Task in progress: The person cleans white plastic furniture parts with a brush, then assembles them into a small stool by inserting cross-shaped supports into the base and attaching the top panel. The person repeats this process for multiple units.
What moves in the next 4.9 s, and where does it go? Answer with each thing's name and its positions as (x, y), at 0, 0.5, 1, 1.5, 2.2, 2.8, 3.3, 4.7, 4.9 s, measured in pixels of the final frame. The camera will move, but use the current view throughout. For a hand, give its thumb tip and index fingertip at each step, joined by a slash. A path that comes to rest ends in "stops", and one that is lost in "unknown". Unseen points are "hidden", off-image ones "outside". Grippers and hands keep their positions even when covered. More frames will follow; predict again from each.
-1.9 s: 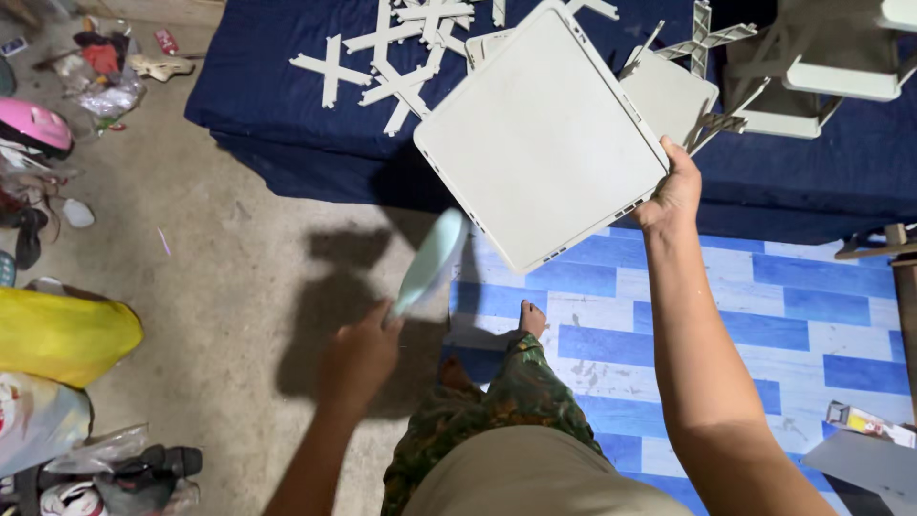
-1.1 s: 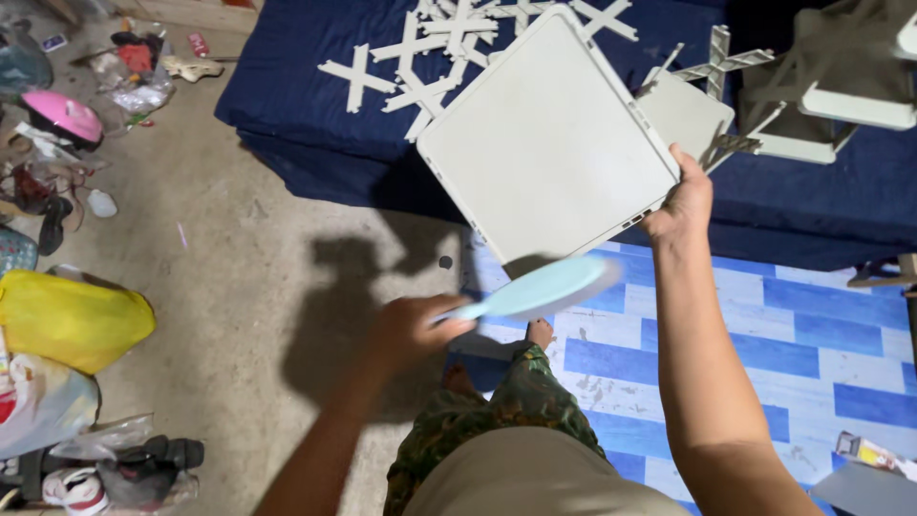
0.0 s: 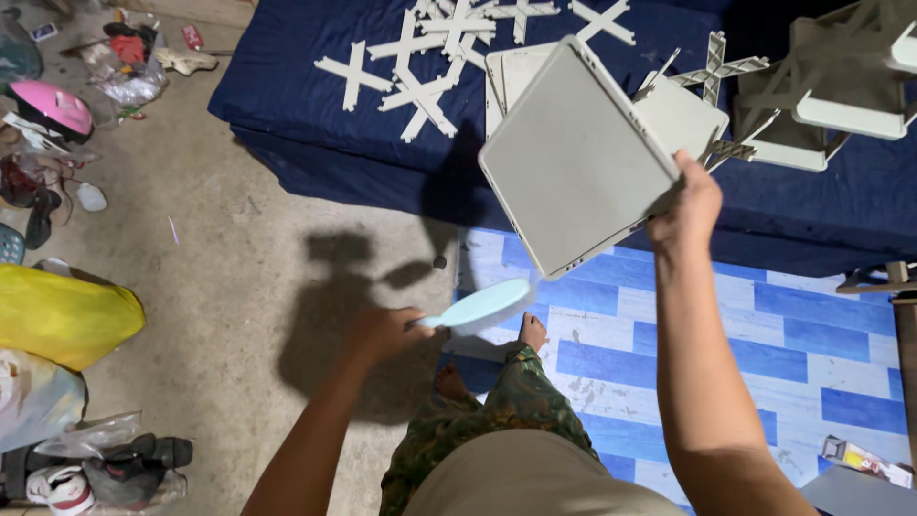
square white plastic panel: (577, 158) (470, 235) (510, 251) (514, 234) (607, 172) (679, 161) (667, 140) (652, 156) (625, 136)
light blue hand brush: (473, 311) (376, 215) (387, 192) (423, 200) (464, 230) (532, 187) (574, 161) (437, 95) (437, 95)
left hand: (423, 335)/(414, 319) (437, 238)/(423, 229) (433, 271)/(418, 239) (440, 247)/(433, 253) (434, 300)/(421, 297) (494, 251)/(474, 230) (548, 228)/(535, 235) (585, 129)/(585, 108) (563, 125)/(557, 102)
right hand: (683, 156)/(670, 152) (469, 290)/(470, 289) (583, 237)/(572, 218) (581, 226)/(563, 212) (691, 187)/(674, 170) (751, 187)/(743, 176) (732, 164)/(727, 155) (693, 228)/(718, 189) (669, 258)/(704, 251)

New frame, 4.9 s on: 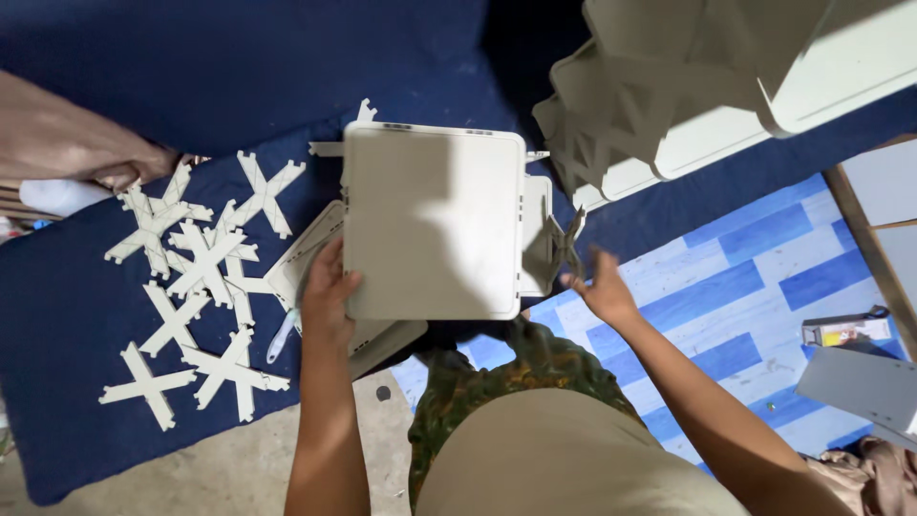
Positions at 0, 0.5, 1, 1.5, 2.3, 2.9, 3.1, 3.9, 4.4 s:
square white plastic panel: (433, 222) (391, 213) (290, 232) (336, 250) (454, 248) (475, 242) (469, 237) (455, 229) (451, 227)
white stool base with upright cross supports: (536, 236) (491, 231) (436, 241) (442, 233) (369, 251) (312, 266) stops
left hand: (361, 278)/(344, 240) (333, 282)/(316, 252) (270, 322)/(245, 306) (300, 332)/(279, 311) (398, 311)/(384, 289) (427, 329)/(411, 304) (417, 325)/(410, 312) (400, 321)/(380, 310) (392, 316)/(380, 303)
right hand: (564, 276)/(594, 241) (576, 264)/(568, 239) (553, 248)/(542, 240) (540, 265)/(532, 254) (538, 256)/(527, 259) (551, 270)/(540, 256) (540, 270)/(531, 254) (527, 268)/(523, 246) (520, 269)/(518, 247)

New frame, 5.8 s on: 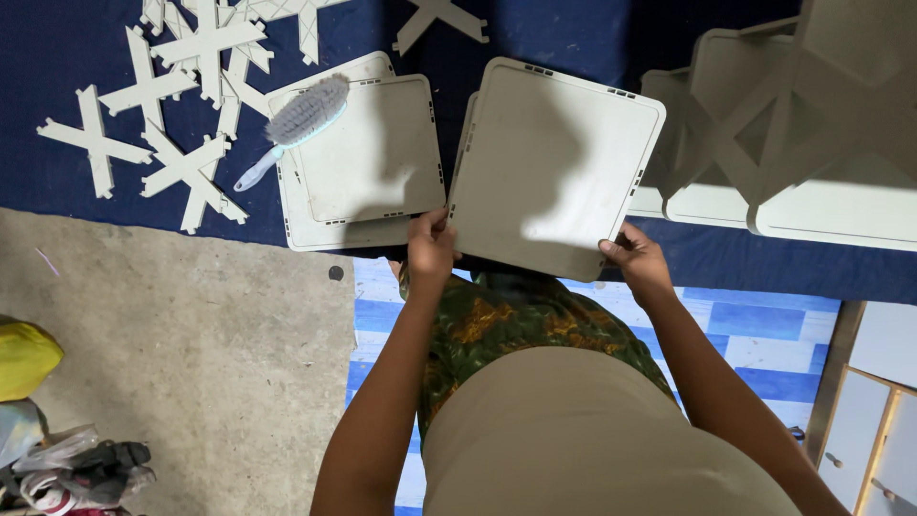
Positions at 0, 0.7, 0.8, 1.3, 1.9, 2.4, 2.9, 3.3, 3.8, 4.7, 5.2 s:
square white plastic panel: (553, 168) (553, 168) (553, 168) (547, 171) (537, 173) (529, 170) stops
left hand: (451, 227)/(444, 212) (453, 229)/(448, 206) (454, 228)/(448, 205) (451, 228)/(443, 206) (444, 230)/(437, 205) (433, 220)/(434, 199) stops
right hand: (601, 242)/(602, 225) (601, 244)/(599, 228) (599, 244)/(599, 227) (599, 240)/(596, 229) (596, 260)/(592, 231) (592, 255)/(586, 224) (574, 255)/(582, 216) (589, 250)/(595, 213) (585, 249)/(586, 215) (582, 255)/(581, 229) (577, 264)/(579, 225)

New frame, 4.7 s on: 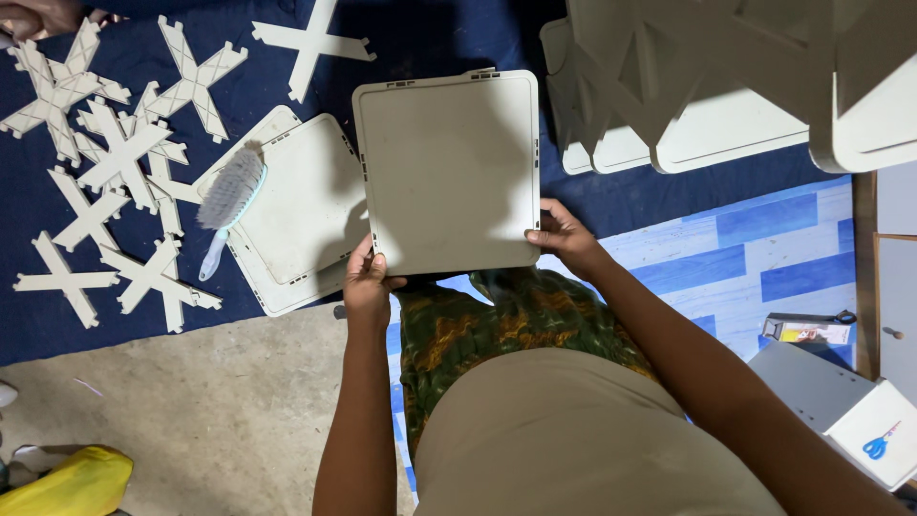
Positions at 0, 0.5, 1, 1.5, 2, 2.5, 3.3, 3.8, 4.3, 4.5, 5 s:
square white plastic panel: (449, 172) (446, 171) (441, 166) (444, 166) (448, 167) (452, 171) (448, 172) (450, 172) (447, 175) (448, 173) (469, 165)
left hand: (381, 254)/(377, 233) (382, 254)/(376, 233) (379, 254)/(373, 232) (382, 253)/(374, 232) (385, 253)/(378, 232) (388, 253)/(378, 230) (385, 255)/(379, 232) (389, 257)/(380, 233) (388, 255)/(378, 230) (386, 257)/(378, 234) (379, 177)/(373, 159)
right hand: (530, 233)/(524, 205) (527, 246)/(521, 203) (524, 239)/(521, 203) (528, 235)/(526, 206) (533, 229)/(541, 184) (527, 165)/(532, 125) (529, 174)/(526, 135) (528, 168)/(524, 131) (525, 158)/(516, 151) (525, 159)/(517, 152) (534, 149)/(535, 137)

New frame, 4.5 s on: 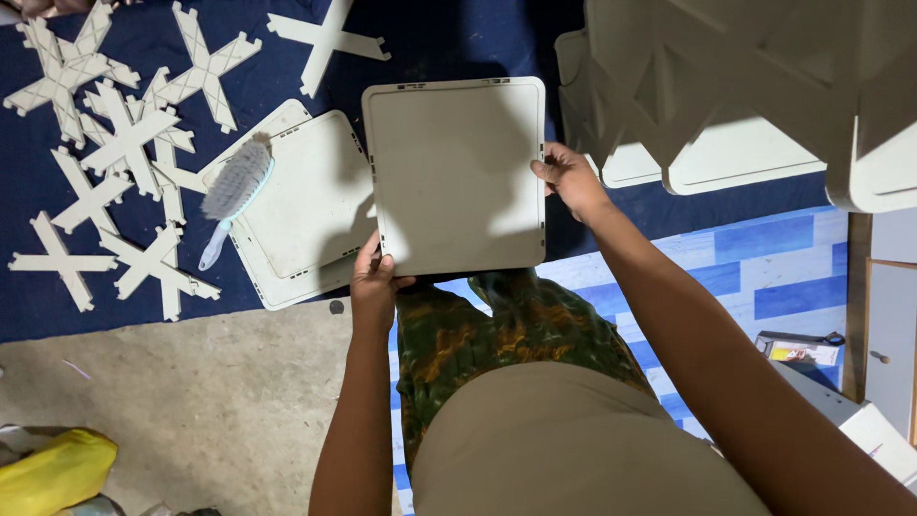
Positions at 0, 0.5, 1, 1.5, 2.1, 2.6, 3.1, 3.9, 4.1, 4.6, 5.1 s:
square white plastic panel: (456, 175) (469, 168) (463, 150) (453, 139) (472, 161) (460, 176) (434, 192) (428, 197) (426, 198) (444, 205) (454, 210)
white stool base with upright cross supports: hidden hidden (429, 138) (433, 140) (434, 155) (402, 215) (426, 133) (420, 132) (417, 132) (391, 152) (402, 184)
left hand: (389, 256)/(382, 232) (385, 175)/(379, 156) (429, 138)/(443, 143) (436, 135)/(452, 140) (421, 149)/(435, 161) (425, 119)/(428, 109) (398, 160)/(401, 143) (400, 157)/(402, 140) (404, 160)/(404, 143) (465, 172)/(432, 134) (505, 175)/(473, 129)
right hand: (533, 165)/(525, 158) (543, 155)/(544, 143) (430, 136)/(432, 95) (423, 116)/(420, 79) (439, 121)/(434, 90) (515, 97)/(511, 102) (502, 145)/(483, 129) (439, 124)/(472, 136) (423, 115)/(448, 118) (423, 104)/(434, 109) (442, 109)/(452, 119)

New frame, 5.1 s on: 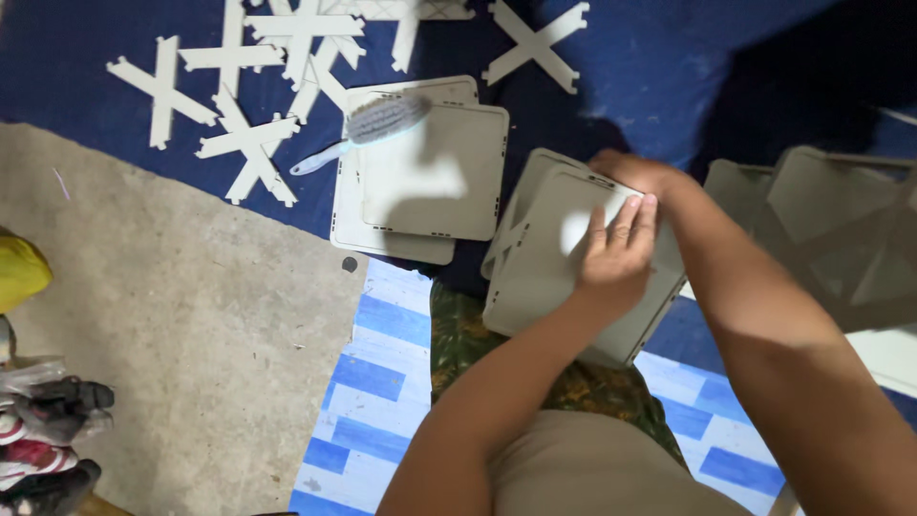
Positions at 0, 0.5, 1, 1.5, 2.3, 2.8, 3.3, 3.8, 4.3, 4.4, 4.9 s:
square white plastic panel: (580, 267) (578, 235) (669, 264) (655, 247) stops
white stool base with upright cross supports: (521, 204) (578, 225) stops
white cross-shaped support: (248, 138) (248, 138) (248, 138) (248, 138) (300, 149) stops
white cross-shaped support: (304, 26) (304, 26) (304, 26) (304, 26) (304, 26) (304, 26) (304, 26) (376, 40) (379, 42) (435, 92) (512, 257)
left hand: (645, 267)/(649, 212) (511, 223)/(498, 202) (349, 261)/(341, 252) (341, 202)/(333, 203) (343, 200)/(336, 206) (312, 206)/(314, 207) (357, 131)/(355, 125) (367, 86)/(360, 88) (358, 113)/(363, 123) (394, 162)/(398, 168) (463, 293)/(461, 300)
right hand: (599, 165)/(594, 176) (633, 97)/(639, 85) (557, 305)/(570, 270) (544, 309)/(546, 297) (523, 346)/(529, 332) (515, 328)/(521, 314) (520, 377)/(525, 366) (504, 373)/(510, 360) (475, 302)/(474, 291) (484, 273)/(487, 258) (510, 287)/(522, 249)

